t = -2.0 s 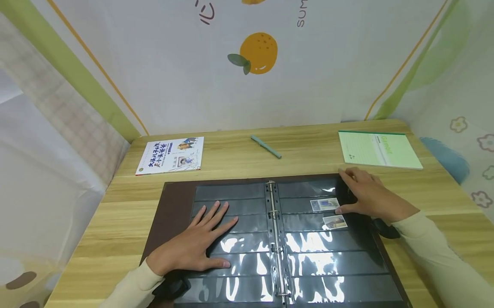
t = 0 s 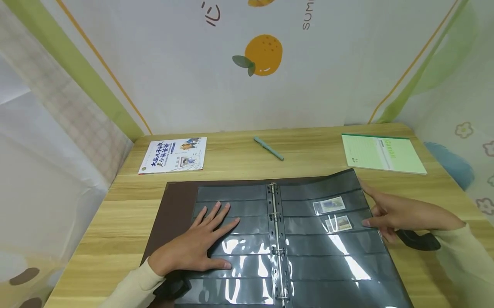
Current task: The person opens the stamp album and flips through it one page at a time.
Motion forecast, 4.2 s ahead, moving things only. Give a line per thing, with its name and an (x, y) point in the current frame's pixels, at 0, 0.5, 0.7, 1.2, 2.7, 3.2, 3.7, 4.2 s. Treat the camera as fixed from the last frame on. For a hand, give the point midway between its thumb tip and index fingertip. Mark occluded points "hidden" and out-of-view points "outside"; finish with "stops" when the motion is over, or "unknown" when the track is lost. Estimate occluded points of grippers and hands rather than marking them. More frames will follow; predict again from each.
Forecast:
black album page with two small landscape-format stamps: (334, 235) (336, 233) (335, 232) (330, 226) (303, 227) (289, 228) (268, 226) (251, 230)
right hand: (362, 198) (362, 181) (359, 179) (351, 164) (308, 176) (294, 209) (278, 224) (269, 229)

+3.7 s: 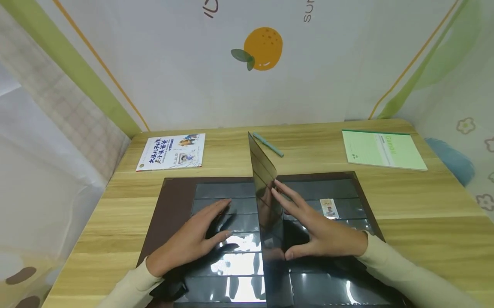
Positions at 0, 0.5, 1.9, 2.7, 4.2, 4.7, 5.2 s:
black album page with two small landscape-format stamps: (268, 225) (251, 229) (239, 234) (225, 235) (232, 239) stops
left hand: (230, 217) (213, 202) (205, 225) (190, 227) (231, 241) (232, 240) unknown
right hand: (279, 223) (269, 227) (302, 226) (310, 225) (340, 201) stops

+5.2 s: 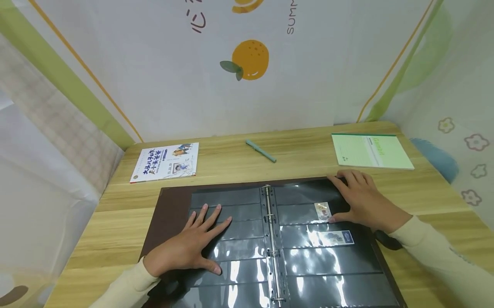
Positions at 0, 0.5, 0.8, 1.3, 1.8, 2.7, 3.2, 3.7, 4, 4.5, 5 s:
black album page with a cream stamp and a wide blue stamp: (330, 240) (328, 239) (328, 238) (330, 237) (329, 234) (305, 227) (263, 226) (232, 232) (231, 238) stops
right hand: (330, 200) (334, 187) (344, 175) (354, 198) (358, 191) (300, 217) (273, 221) (251, 230) unknown

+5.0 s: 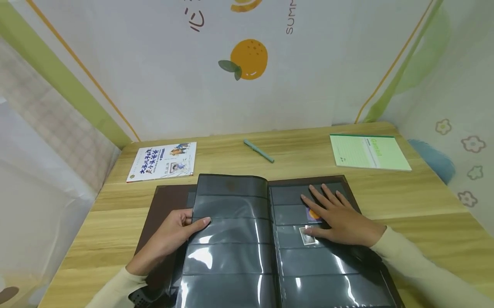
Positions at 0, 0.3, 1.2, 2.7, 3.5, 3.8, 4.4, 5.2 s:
black album page with a cream stamp and a wide blue stamp: (230, 241) (230, 242) hidden (221, 249) stops

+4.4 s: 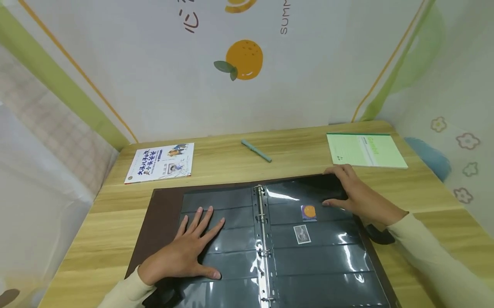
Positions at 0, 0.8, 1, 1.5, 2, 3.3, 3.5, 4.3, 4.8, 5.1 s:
black album page with an orange-purple stamp and a grey stamp: (322, 239) (323, 238) (325, 239) (319, 234) (297, 227) (255, 230) (245, 230) (222, 237) (224, 242) (224, 242)
right hand: (324, 190) (350, 200) (355, 208) (342, 191) (302, 172) (260, 215) (265, 231) (256, 244) (255, 245) (281, 225)

